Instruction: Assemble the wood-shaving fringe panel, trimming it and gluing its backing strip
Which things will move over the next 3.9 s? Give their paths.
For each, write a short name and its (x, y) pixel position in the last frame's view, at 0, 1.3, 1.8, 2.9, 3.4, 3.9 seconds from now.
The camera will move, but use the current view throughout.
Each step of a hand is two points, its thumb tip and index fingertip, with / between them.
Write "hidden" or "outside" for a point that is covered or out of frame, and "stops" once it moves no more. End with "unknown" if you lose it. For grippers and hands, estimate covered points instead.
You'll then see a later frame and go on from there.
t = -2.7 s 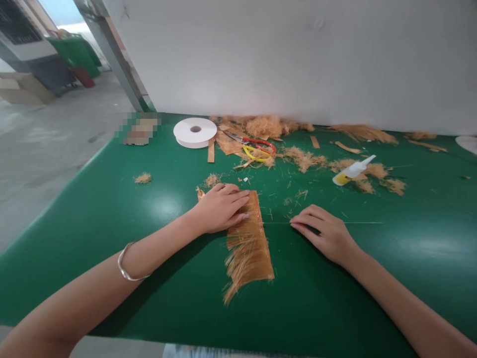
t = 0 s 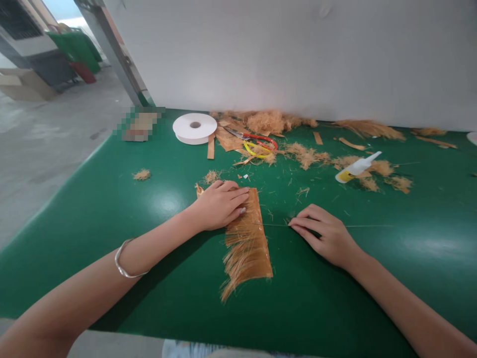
left hand: (244, 209)/(251, 197) (260, 220)/(247, 200) (257, 219)/(248, 200) (252, 227)/(252, 197) stops
right hand: (296, 225)/(289, 228) (298, 230)/(293, 232) (304, 230)/(300, 234) (301, 227)/(296, 229) (301, 232)/(296, 236) (303, 229)/(301, 236)

